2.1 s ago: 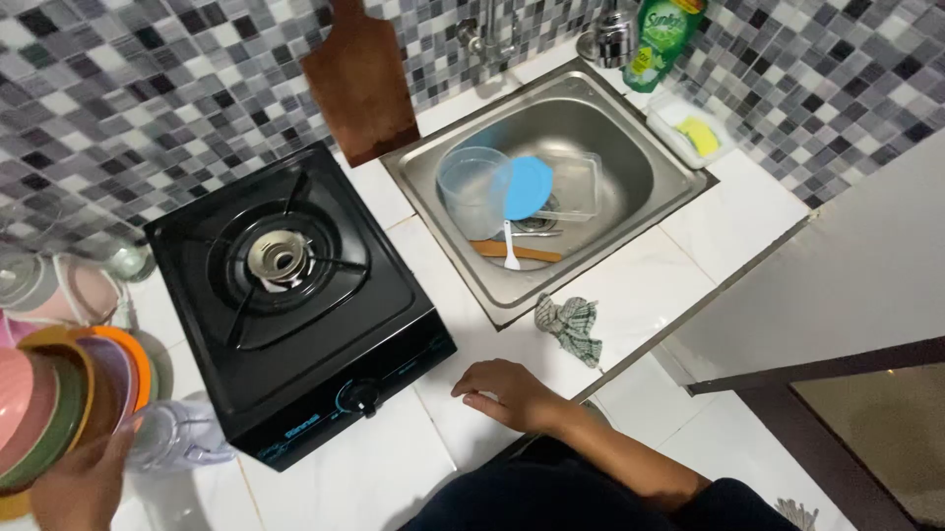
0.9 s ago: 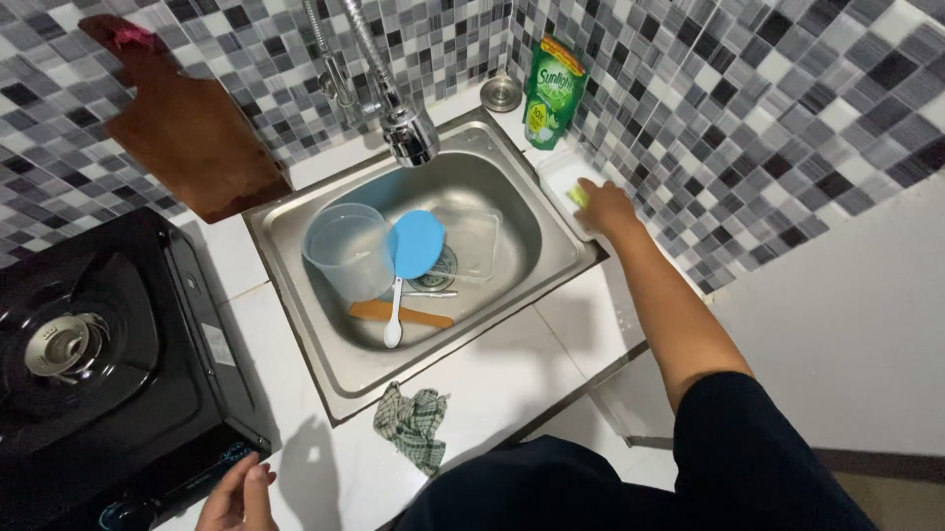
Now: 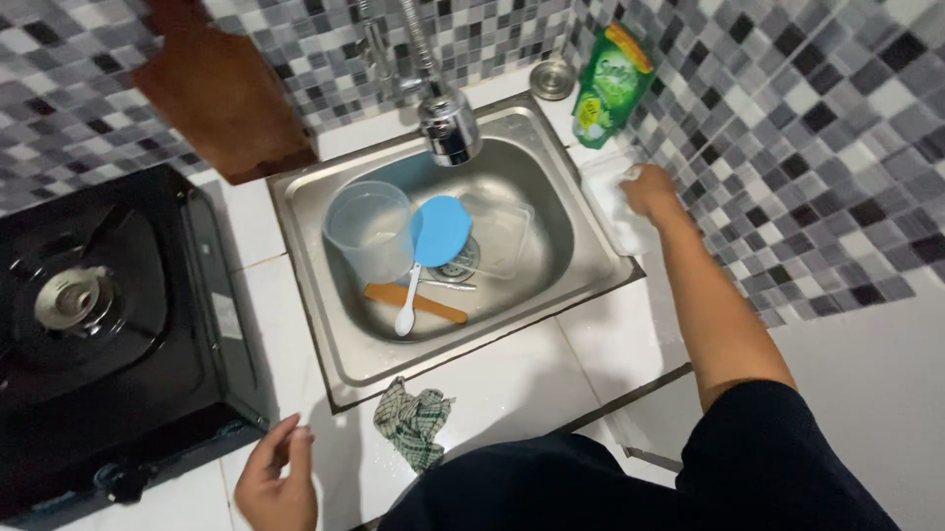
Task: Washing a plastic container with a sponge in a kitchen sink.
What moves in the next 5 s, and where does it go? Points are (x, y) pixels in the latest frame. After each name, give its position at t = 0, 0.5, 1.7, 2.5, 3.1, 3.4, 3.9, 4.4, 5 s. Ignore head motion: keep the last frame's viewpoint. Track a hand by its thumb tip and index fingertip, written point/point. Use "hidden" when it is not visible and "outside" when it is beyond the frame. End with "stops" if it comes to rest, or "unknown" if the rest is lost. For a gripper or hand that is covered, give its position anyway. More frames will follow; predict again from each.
clear round plastic container: (371, 230) (371, 230) (410, 291) (417, 250) (399, 228) (403, 237) (417, 241) (446, 273) (416, 266)
yellow and green sponge: hidden hidden (415, 252) (386, 264) (434, 211) (445, 230) (468, 223) (471, 230) (475, 239)
left hand: (302, 433)/(296, 421) (329, 412)/(323, 399) (386, 321)/(338, 277) (393, 283)/(401, 287) (378, 270)/(390, 263) (361, 278)/(376, 264) (365, 278)/(375, 282) (372, 287)/(381, 287) (363, 286)/(373, 294)
right hand: (619, 185)/(627, 182) (615, 192)/(635, 189) (420, 262)/(404, 257) (393, 288)/(389, 253) (419, 248)/(418, 223) (428, 252)/(425, 226) (468, 218)/(461, 202) (461, 206)/(428, 221) (479, 256)/(474, 227)

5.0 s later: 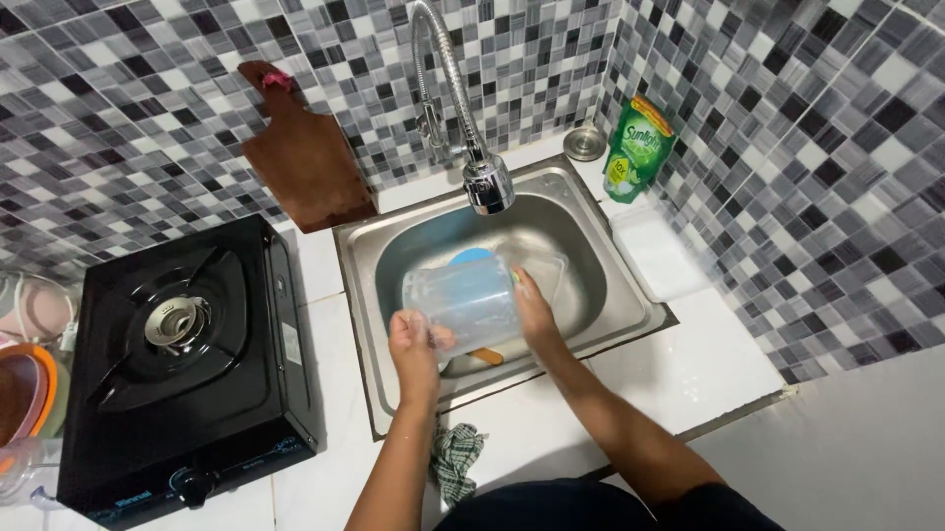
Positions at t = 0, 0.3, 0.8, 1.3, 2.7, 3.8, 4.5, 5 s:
clear round plastic container: (461, 304) (456, 307) (484, 332) (452, 280) (439, 288) (427, 309) (445, 308) (438, 316)
yellow and green sponge: (515, 277) (481, 293) (451, 271) hidden (488, 331) (422, 336) hidden hidden
left hand: (416, 314)/(424, 321) (428, 313)/(437, 318) (429, 314)/(439, 324) (418, 311)/(423, 311) (392, 323)/(404, 316) (385, 326)/(369, 322) (396, 319)/(394, 327) (376, 328)/(397, 310)
right hand: (518, 292)/(514, 267) (483, 312)/(482, 278) (460, 278)/(439, 253) (497, 299)/(471, 290) (484, 293)/(457, 296) (432, 345)/(412, 328) (433, 362)/(424, 347) (432, 379)/(422, 348)

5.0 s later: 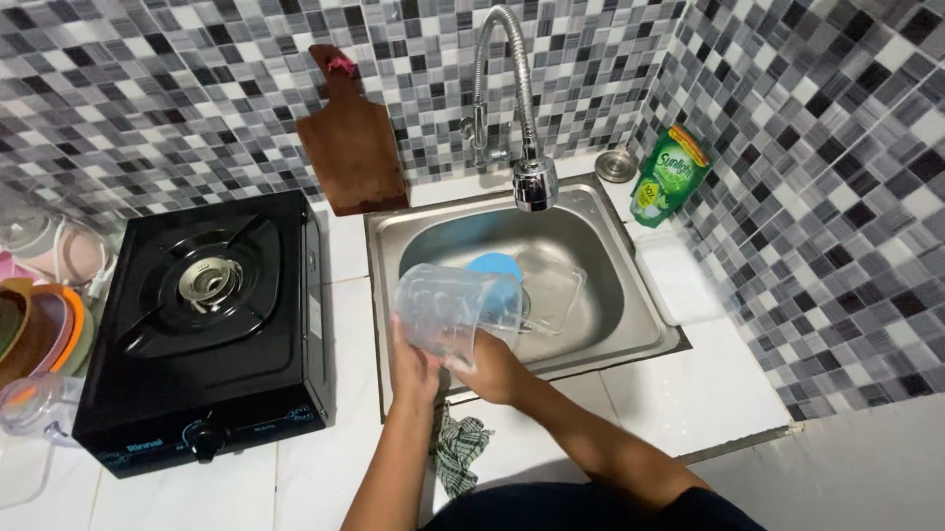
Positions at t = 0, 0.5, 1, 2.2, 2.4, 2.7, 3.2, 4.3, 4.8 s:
clear round plastic container: (455, 311) (467, 294) (482, 296) (468, 268) (450, 295) (451, 302) (455, 310) (479, 314) (474, 314)
yellow and green sponge: hidden hidden hidden hidden hidden (420, 325) (410, 313) (444, 332) (445, 336)
left hand: (394, 315)/(415, 301) (451, 304)/(418, 279) (441, 311)/(430, 279) (411, 302)/(391, 296) (401, 316)/(419, 298) (394, 317)/(422, 297) (415, 320)/(398, 312) (419, 317)/(432, 318) (415, 313)/(436, 310)
right hand: (446, 370)/(439, 339) (469, 350)/(465, 347) (484, 343)/(476, 340) (497, 335)/(481, 317) (460, 369)/(446, 346) (440, 363)/(424, 334) (414, 347)/(402, 324) (440, 368)/(454, 310) (451, 366)/(450, 313)

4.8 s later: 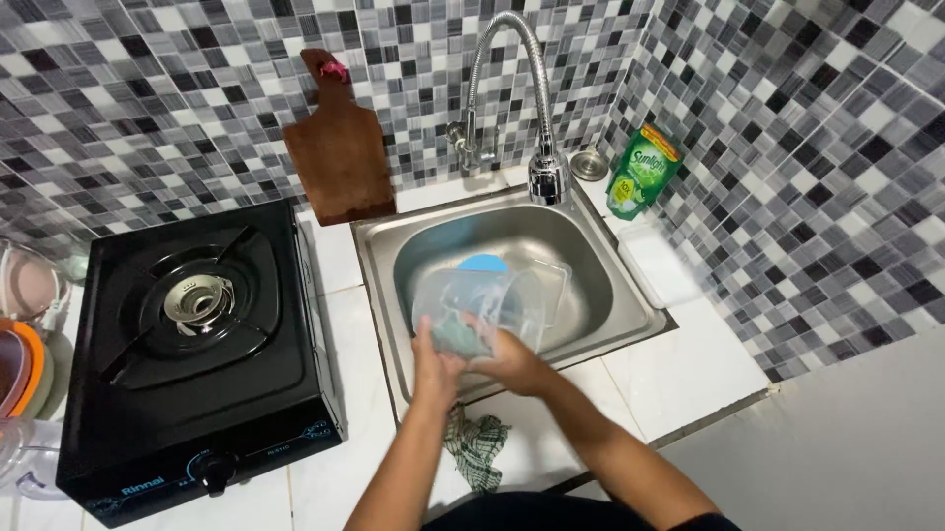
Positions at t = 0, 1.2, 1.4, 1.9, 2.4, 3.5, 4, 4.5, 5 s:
clear round plastic container: (477, 314) (474, 340) (478, 341) (486, 341) (500, 346) (463, 335) (478, 316) (499, 300) (545, 292)
yellow and green sponge: (459, 336) (464, 363) (467, 360) (457, 340) (473, 336) (493, 352) (534, 297) (623, 272) (677, 262)
left hand: (420, 318)/(438, 313) (422, 327)/(448, 317) (424, 326)/(447, 315) (430, 327)/(450, 320) (448, 329)/(468, 325) (415, 331)/(439, 323) (414, 322)/(446, 304) (476, 309)/(486, 299) (498, 305)/(505, 303)
right hand: (469, 365)/(460, 314) (476, 341)/(451, 344) (475, 339)/(452, 338) (468, 332)/(457, 322) (458, 350)/(454, 325) (501, 335)/(485, 330) (547, 293)/(533, 287) (633, 268)/(635, 256) (609, 271)/(605, 248)

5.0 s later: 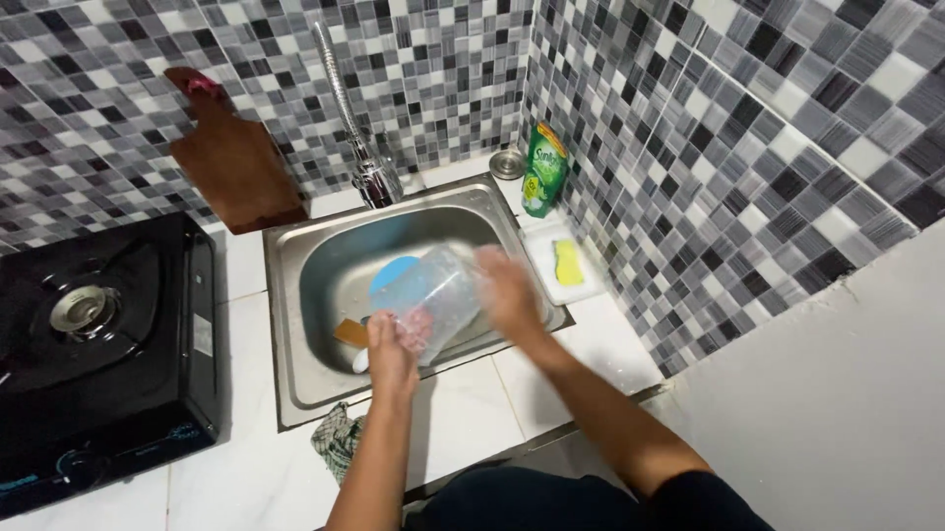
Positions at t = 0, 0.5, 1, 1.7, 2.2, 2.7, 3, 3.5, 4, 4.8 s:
clear round plastic container: (434, 301) (426, 301) (414, 302) (375, 317) (406, 323) (404, 343) (414, 356) (408, 337) (395, 321) (399, 341)
left hand: (383, 316)/(393, 313) (375, 322)/(387, 319) (362, 331)/(367, 318) (334, 333)/(347, 330) (356, 325)/(365, 336) (355, 326)/(366, 331) (346, 325)/(355, 335) (364, 324)/(363, 331) (348, 320)/(357, 328) (334, 316)/(345, 336)
right hand: (484, 280)/(480, 258) (394, 313)/(391, 290) (380, 347)/(369, 320) (401, 296)/(410, 258) (382, 294)/(383, 279) (379, 313)/(375, 264) (414, 287)/(414, 295) (404, 295)/(399, 294) (406, 307)/(405, 295) (409, 309)/(395, 289)

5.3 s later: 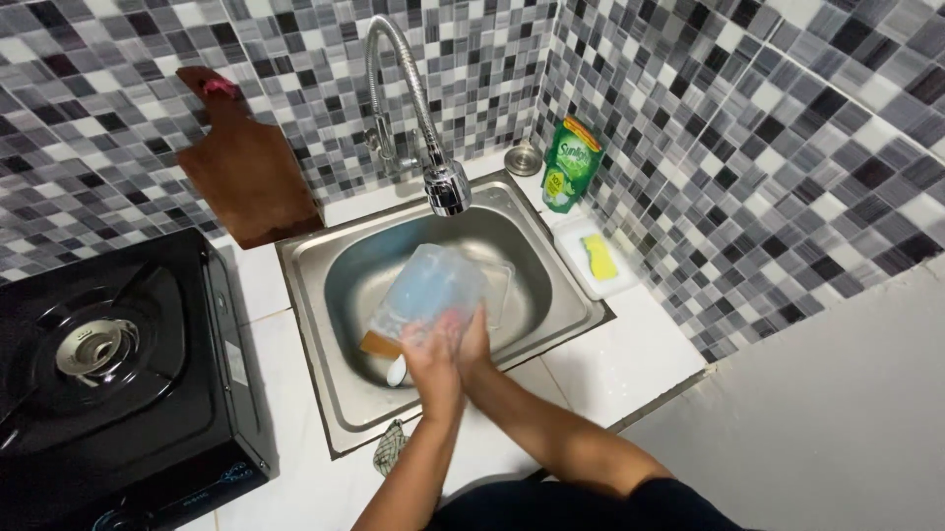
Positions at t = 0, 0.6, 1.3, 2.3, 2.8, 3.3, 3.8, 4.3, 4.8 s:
clear round plastic container: (430, 299) (426, 304) (439, 320) (459, 315) (440, 308) (442, 315) (437, 322) (441, 296) (446, 296)
left hand: (431, 328)/(418, 320) (439, 333)/(440, 317) (438, 335)/(445, 333) (399, 320)/(411, 326) (371, 321)/(403, 316) (413, 332)/(379, 294) (410, 341)/(380, 301) (454, 335)/(398, 312) (428, 323)/(394, 292)
right hand: (482, 304)/(449, 297) (467, 263)/(464, 255) (461, 272)/(453, 261) (494, 265)/(457, 279) (493, 281)/(488, 291) (484, 290)/(477, 304) (478, 301)/(469, 315) (432, 359)/(422, 333) (440, 358)/(433, 355)

